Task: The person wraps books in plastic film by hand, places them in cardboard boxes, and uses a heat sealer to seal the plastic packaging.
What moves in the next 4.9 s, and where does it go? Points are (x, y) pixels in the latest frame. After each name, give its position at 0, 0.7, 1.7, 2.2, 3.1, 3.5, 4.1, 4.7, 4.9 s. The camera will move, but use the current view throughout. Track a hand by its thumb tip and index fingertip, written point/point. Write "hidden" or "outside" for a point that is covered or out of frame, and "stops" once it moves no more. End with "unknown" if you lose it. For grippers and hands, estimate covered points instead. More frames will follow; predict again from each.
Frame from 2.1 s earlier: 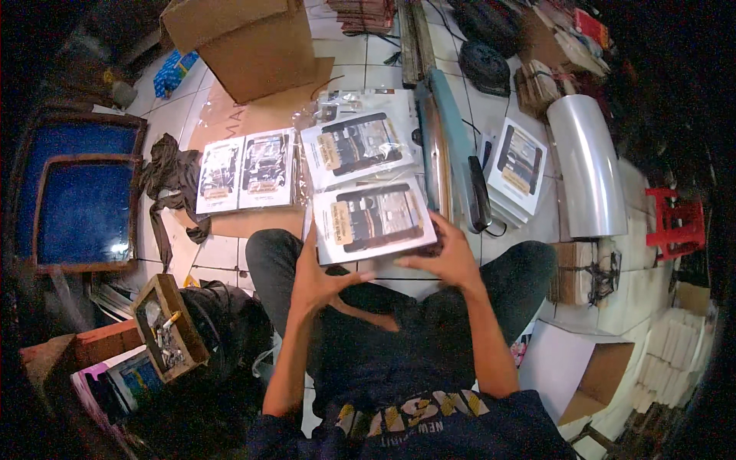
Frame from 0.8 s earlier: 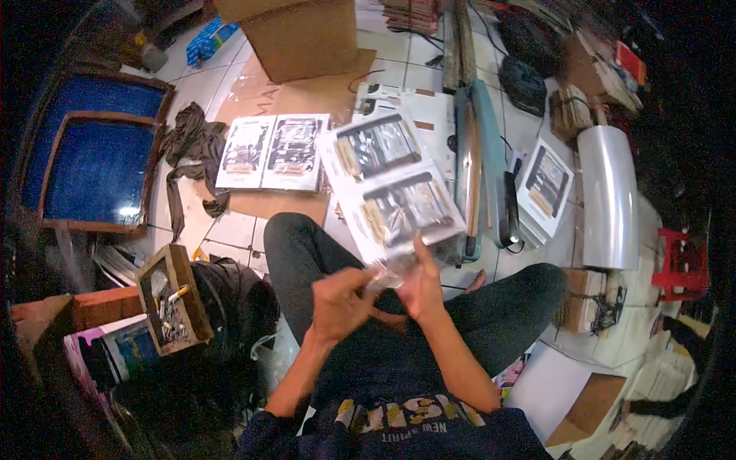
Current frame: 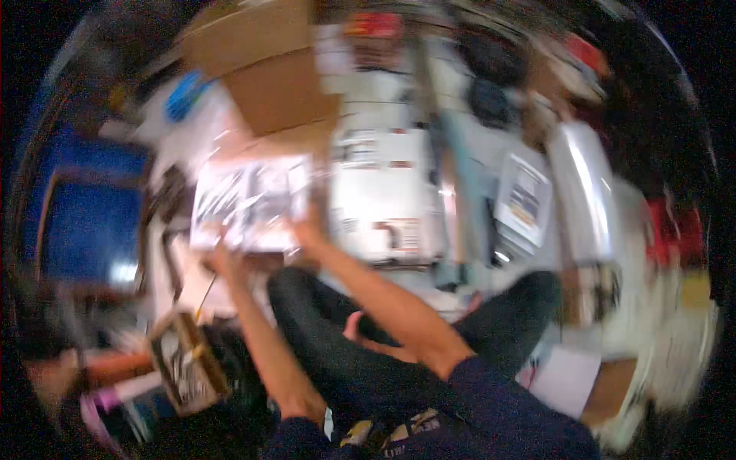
pair of white books in a clear plastic sleeve: (251, 204) (243, 219) stops
clear plastic sleeve: hidden hidden (539, 317) (504, 286) (483, 339) (460, 336) (404, 280) (404, 194) (338, 194)
loose clear plastic sleeves: hidden (567, 373) (544, 381) (537, 377) (525, 381) stops
left hand: (223, 226)/(220, 225) (256, 232)/(224, 225) (271, 245)/(252, 230) (466, 291)/(460, 293) (453, 337)/(430, 312) (394, 316)/(383, 297) (278, 287)/(268, 254) (399, 240)/(398, 215) (321, 225)/(321, 230)
right hand: (278, 216)/(297, 201) (618, 345)/(620, 348) (516, 376)/(518, 366) (599, 332)/(599, 326) (523, 372)/(524, 341) (526, 358)/(520, 345) (502, 279)/(490, 274) (374, 136)/(344, 137) (355, 191)/(340, 148)

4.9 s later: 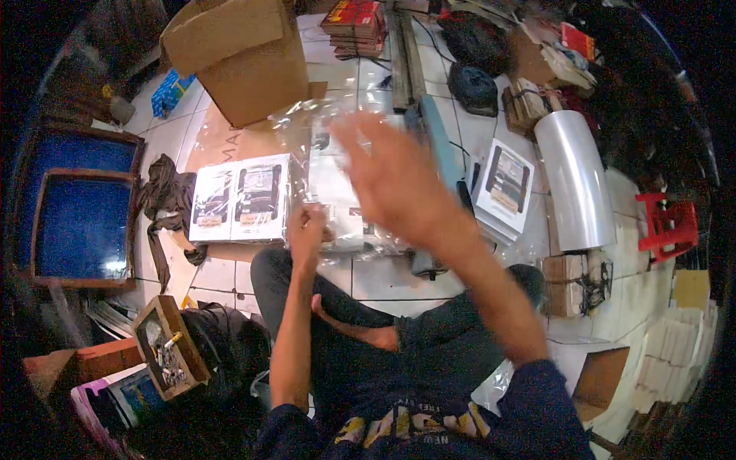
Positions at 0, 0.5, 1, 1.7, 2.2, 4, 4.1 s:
clear plastic sleeve: (339, 172) (365, 185) (370, 179) (366, 181) (373, 174) (360, 188) (360, 190)
white book with a dark cover picture: (508, 179) (508, 179) (508, 179) (550, 204) (392, 267) (358, 230) (357, 233)
left hand: (320, 203)/(321, 209) (339, 203)/(326, 187) (341, 215)/(345, 207) (364, 211)/(362, 208) (357, 203)/(355, 184) (337, 267)/(312, 216) (337, 268)/(311, 217)
right hand: (347, 168)/(333, 124) (390, 242)/(385, 213) (436, 278)/(442, 271) (558, 218)/(568, 217) (396, 275)/(394, 267) (389, 263)/(404, 216) (389, 268)/(404, 221)

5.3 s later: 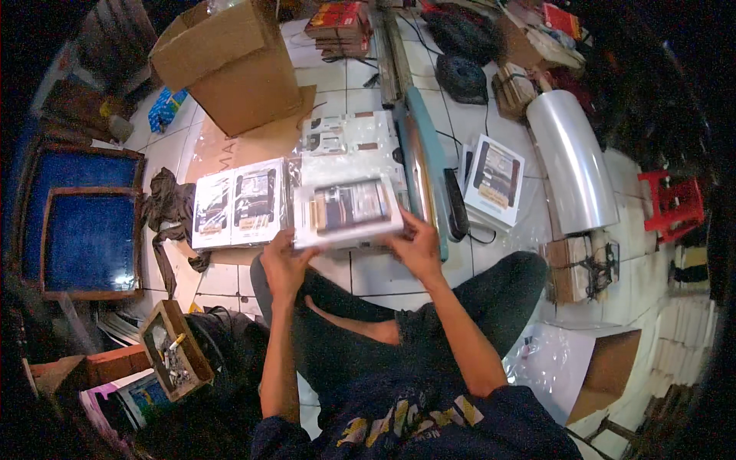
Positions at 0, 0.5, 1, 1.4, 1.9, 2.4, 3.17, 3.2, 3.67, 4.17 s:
clear plastic sleeve: (347, 178) (348, 183) (348, 183) (352, 182) (346, 193) (350, 195) (341, 178) (339, 178) (342, 220) (290, 210)
white book with a dark cover picture: (347, 208) (341, 155) (341, 155) (341, 155) (341, 155) (341, 155) (329, 137) (327, 138) (310, 193) (249, 199)
white book with a dark cover picture: (496, 175) (494, 173) (545, 183) (374, 305) (379, 254) (358, 243) (341, 188) (339, 190) (361, 235) (302, 215)
left hand: (315, 242)/(299, 229) (315, 227)/(314, 206) (348, 226)/(346, 211) (351, 219)/(345, 205) (319, 250)/(316, 246) (318, 246)/(310, 241) (303, 243)/(301, 237) (305, 248)/(304, 242) (277, 245)/(285, 240) (243, 234)/(250, 234)
right hand: (386, 233)/(397, 201) (503, 186)/(519, 185) (556, 198)/(558, 193) (393, 309)/(390, 294) (397, 263)/(398, 249) (419, 230)/(429, 217) (398, 226)/(397, 224) (394, 234)/(393, 233) (378, 257)/(378, 243) (326, 247)/(331, 223)

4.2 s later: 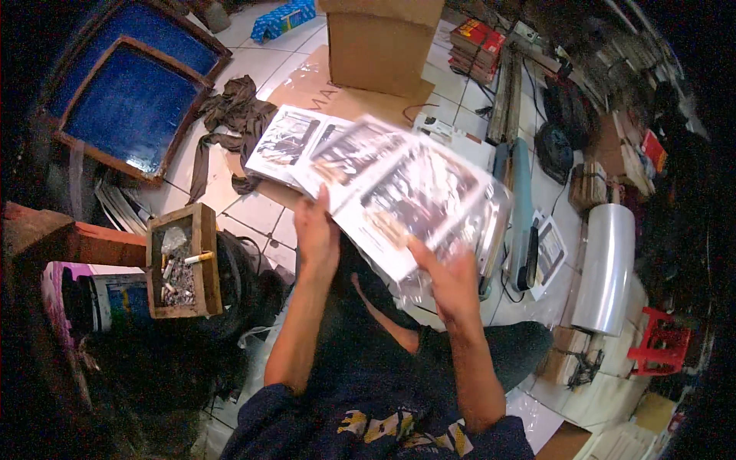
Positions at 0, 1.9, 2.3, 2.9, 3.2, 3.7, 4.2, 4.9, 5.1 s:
clear plastic sleeve: (397, 190) (321, 142) stops
white book with a dark cover picture: (354, 155) (290, 128) stops
white book with a dark cover picture: (416, 202) (339, 147) stops
clear plastic sleeve: hidden (513, 421) (565, 409) (525, 253) (401, 210) (450, 191) (443, 197) (450, 201) (445, 194)
right hand: (412, 241)/(420, 221) (533, 404)/(541, 398) (595, 401)/(596, 400) (535, 338)/(529, 324) (435, 288)/(430, 282) (448, 242)/(446, 242) (445, 248)/(457, 239) (550, 269)/(557, 278) (544, 269)/(545, 276)

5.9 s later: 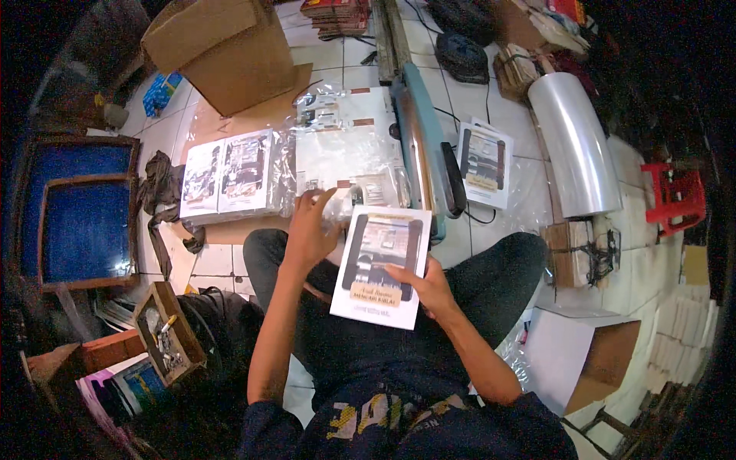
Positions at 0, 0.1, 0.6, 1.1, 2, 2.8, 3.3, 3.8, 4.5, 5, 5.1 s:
clear plastic sleeve: (347, 155) (341, 161) (337, 167) (340, 165) (328, 164) (342, 156) (342, 153) (338, 157) (337, 163) stops
white book with a dark cover picture: (382, 264) (385, 253) (376, 223) (347, 218) (333, 155) stops
white book with a dark cover picture: (485, 163) (485, 163) (485, 163) (485, 163) (485, 163) (554, 209) (380, 270) (388, 226) stops
left hand: (337, 219)/(334, 189) (325, 231)/(316, 209) (309, 231)/(299, 219) (312, 231)/(294, 221) (306, 222)/(286, 201) (333, 206)/(326, 196) (327, 206)/(325, 204) (319, 225)/(312, 222) (310, 225)/(314, 229) (314, 224)/(316, 227) (319, 224)/(321, 227)
right hand: (389, 270)/(389, 257) (392, 257)/(392, 245) (393, 222)/(394, 210) (400, 208)/(421, 191) (466, 185)/(475, 182) (556, 244)/(555, 221) (387, 283)/(384, 263) (394, 240)/(395, 223) stops

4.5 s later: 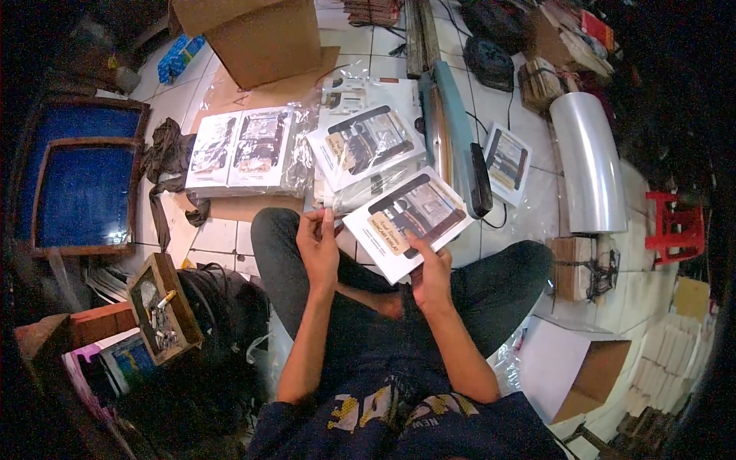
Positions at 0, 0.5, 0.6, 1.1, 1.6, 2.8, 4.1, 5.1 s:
clear plastic sleeve: (362, 149) (363, 149) (363, 150) (361, 163) (366, 163) (317, 161) (242, 153) (242, 153)
white book with a dark cover picture: (366, 143) (366, 143) (366, 143) (366, 143) (363, 141) (247, 140) (219, 154) hidden
white book with a dark cover picture: (409, 222) (405, 218) (408, 219) (374, 213) (368, 206) (333, 172) (287, 152) (287, 152)
loose clear plastic sleeves: (506, 368) (506, 368) (506, 368) (506, 368) (506, 368) hidden (495, 350) (478, 331)
left hand: (329, 209)/(331, 213) (333, 208)/(334, 211) (338, 209)/(339, 212) (324, 216)/(313, 204) (356, 243)/(331, 202) (231, 171)/(238, 172) (267, 195)/(245, 186) (263, 195)/(233, 186)
right hand: (409, 234)/(413, 223) (411, 229)/(413, 216) (409, 230)/(411, 218) (412, 215)/(435, 180) (404, 237)/(418, 205) (343, 207)/(350, 190) (515, 338)/(517, 335) (602, 279)/(599, 281)

